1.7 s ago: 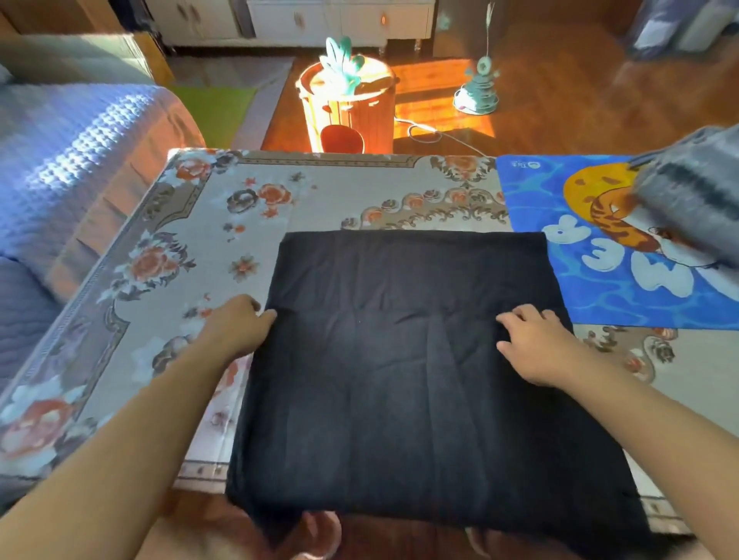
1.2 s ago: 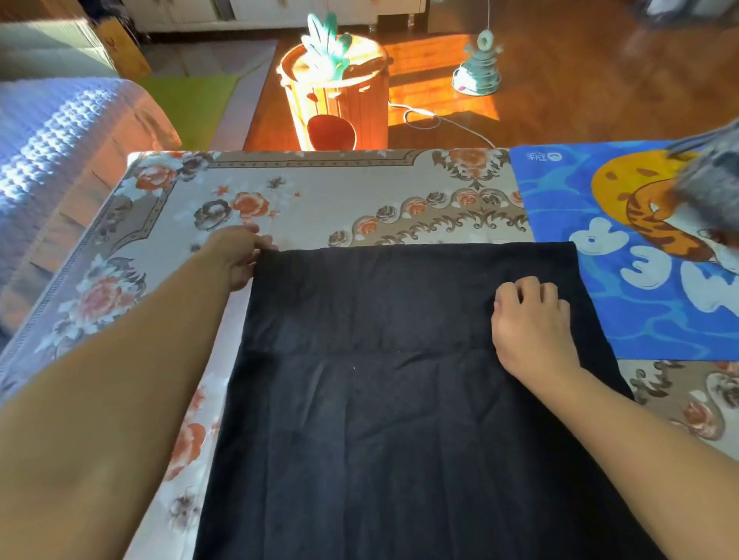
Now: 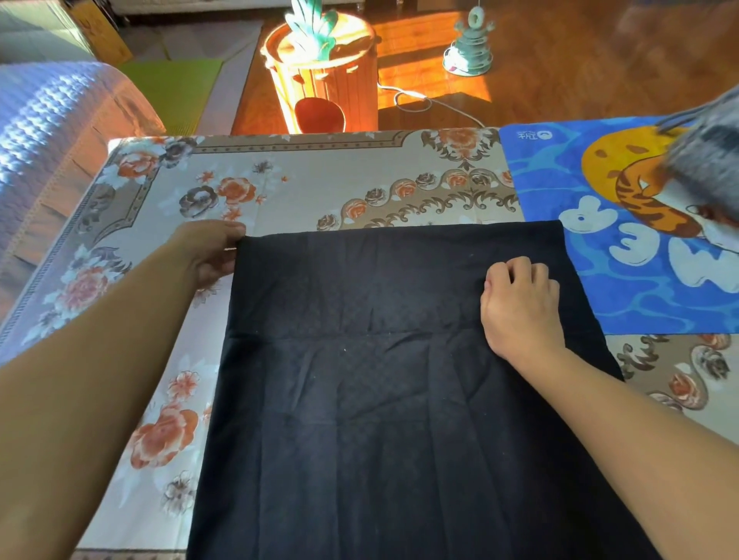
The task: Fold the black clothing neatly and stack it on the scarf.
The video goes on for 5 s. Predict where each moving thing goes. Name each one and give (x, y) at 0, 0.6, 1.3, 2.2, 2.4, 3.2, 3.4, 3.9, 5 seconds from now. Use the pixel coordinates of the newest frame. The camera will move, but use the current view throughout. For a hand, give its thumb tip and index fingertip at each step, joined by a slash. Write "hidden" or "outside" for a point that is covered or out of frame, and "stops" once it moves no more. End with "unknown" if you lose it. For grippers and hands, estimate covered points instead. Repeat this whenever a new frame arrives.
black cloth garment: (406, 387) (412, 389) (412, 389) (421, 415) (417, 399) (408, 364) (410, 361) (411, 365) (410, 352)
left hand: (244, 231)/(248, 231) (289, 266)/(296, 264) (312, 361)/(303, 330) (230, 359)/(229, 355) (224, 238)/(232, 226) (253, 227)/(256, 224) (256, 223)/(256, 220) (252, 223)/(250, 232) (222, 480)/(210, 496)
right hand: (493, 286)/(500, 278) (482, 266)/(485, 257) (641, 256)/(648, 277) (625, 361)/(589, 324) (590, 247)/(593, 232) (558, 229)/(558, 209) (562, 234)/(562, 209) (568, 243)/(564, 216) (654, 442)/(667, 445)

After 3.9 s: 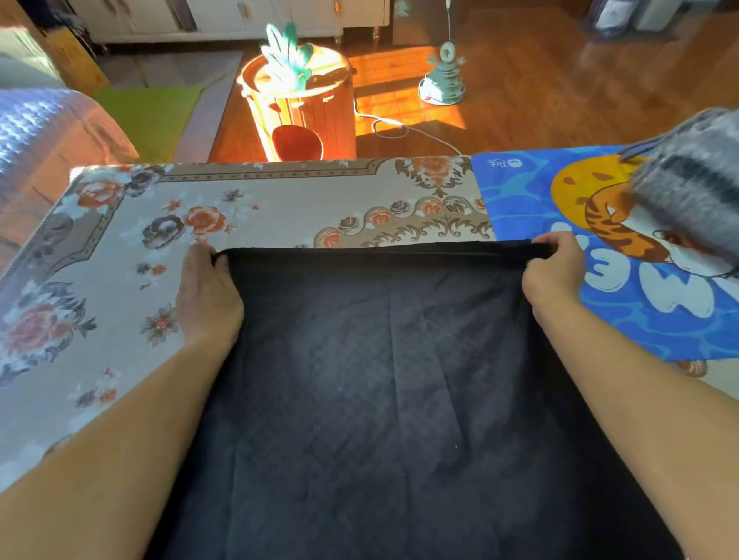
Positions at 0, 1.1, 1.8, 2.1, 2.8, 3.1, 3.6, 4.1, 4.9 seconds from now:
left hand: (217, 255)/(215, 265) (170, 555)/outside outside/(149, 537) outside outside outside/(165, 522) (142, 533)/(162, 516) outside outside/(222, 497)
right hand: (543, 270)/(537, 243) (641, 485)/(654, 485) (677, 514)/(679, 493) (639, 532)/(628, 527) outside outside outside/(672, 538) outside outside

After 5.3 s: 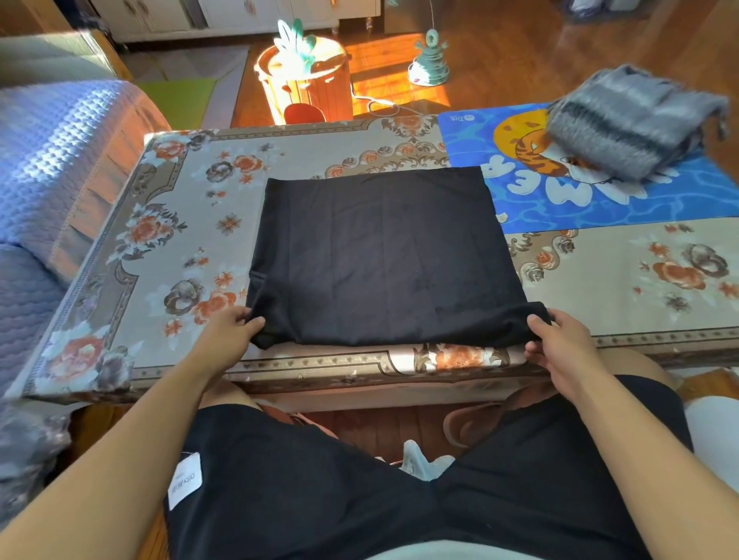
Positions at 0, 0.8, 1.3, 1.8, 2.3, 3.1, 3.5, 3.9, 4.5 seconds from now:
black cloth garment: (385, 260) (385, 272) (384, 277) (384, 280) (351, 240) (393, 259) (408, 246) (392, 263) (389, 249)
left hand: (263, 318)/(267, 320) (239, 331)/(225, 320) (269, 294)/(244, 298) (275, 240)/(271, 253) (335, 145)/(317, 127) (302, 338)/(296, 353) (255, 233)/(253, 229) (293, 234)/(294, 241) (278, 194)/(282, 199)
right hand: (531, 316)/(531, 309) (544, 340)/(543, 322) (486, 274)/(492, 254) (411, 189)/(422, 169) (437, 211)/(447, 205) (527, 305)/(527, 305) (564, 191)/(563, 193) (468, 210)/(475, 214) (473, 199)/(479, 195)

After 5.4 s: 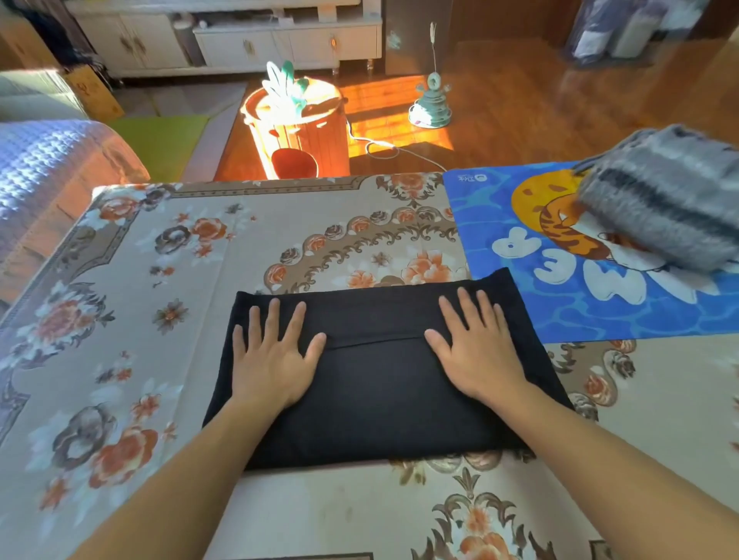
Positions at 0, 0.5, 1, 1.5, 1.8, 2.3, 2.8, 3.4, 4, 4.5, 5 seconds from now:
black cloth garment: (381, 372) (381, 372) (323, 412) (324, 411) (324, 411) (332, 410) (394, 415) (422, 405) (420, 415) (422, 409) (422, 409)
left hand: (320, 332)/(298, 300) (250, 386)/(212, 355) (151, 459)/(113, 484) (300, 364)/(293, 326) (225, 396)/(221, 358) (155, 423)/(138, 430) (380, 358)/(377, 307) (377, 500)/(334, 422) (374, 505)/(364, 439) (417, 443)/(387, 384) (388, 442)/(363, 385)
right hand: (431, 329)/(446, 295) (444, 322)/(453, 284) (411, 414)/(409, 363) (408, 415)/(409, 362) (356, 355)/(375, 311) (293, 395)/(309, 343) (389, 280)/(364, 298) (468, 366)/(457, 312) (498, 380)/(492, 335) (451, 381)/(456, 332) (455, 341)/(475, 308)

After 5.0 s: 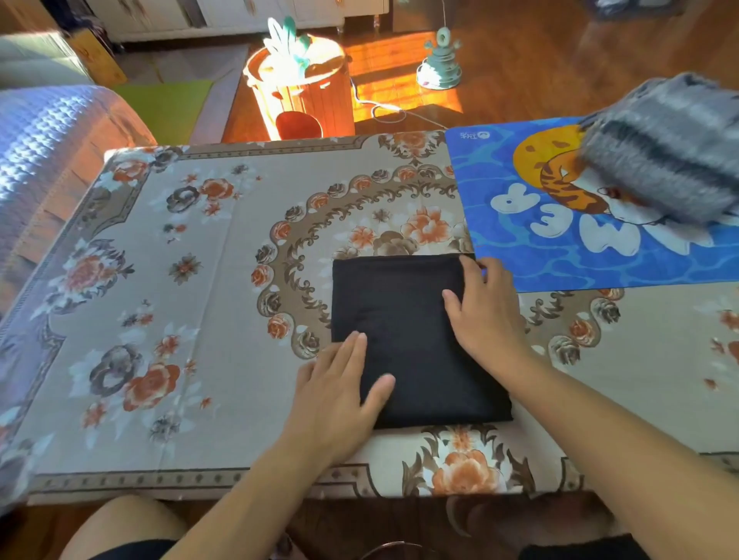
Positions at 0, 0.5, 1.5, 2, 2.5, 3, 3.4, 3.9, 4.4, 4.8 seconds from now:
black cloth garment: (416, 338) (414, 340) (418, 340) (394, 351) (416, 347) (701, 59) (685, 135) (666, 150) (671, 145) (655, 148)
left hand: (382, 369)/(361, 325) (354, 343)/(351, 313) (412, 327)/(401, 286) (284, 313)/(268, 310) (382, 377)/(373, 369) (648, 38)/(664, 9) (719, 160)/(717, 168) (678, 87)/(636, 93) (670, 123)/(651, 135) (649, 140)/(642, 152)
right hand: (447, 287)/(468, 258) (461, 302)/(469, 312) (427, 286)/(432, 252) (469, 347)/(483, 348) (495, 338)/(488, 328) outside outside outside outside outside

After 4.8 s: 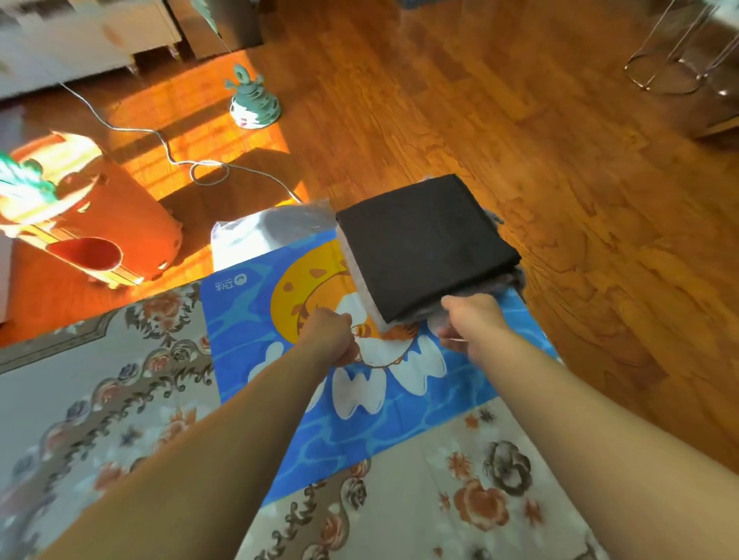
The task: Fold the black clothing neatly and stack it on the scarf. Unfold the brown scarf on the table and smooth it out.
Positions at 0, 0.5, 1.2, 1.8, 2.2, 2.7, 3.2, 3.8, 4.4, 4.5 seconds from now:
right hand: (444, 301)/(445, 306) outside unknown

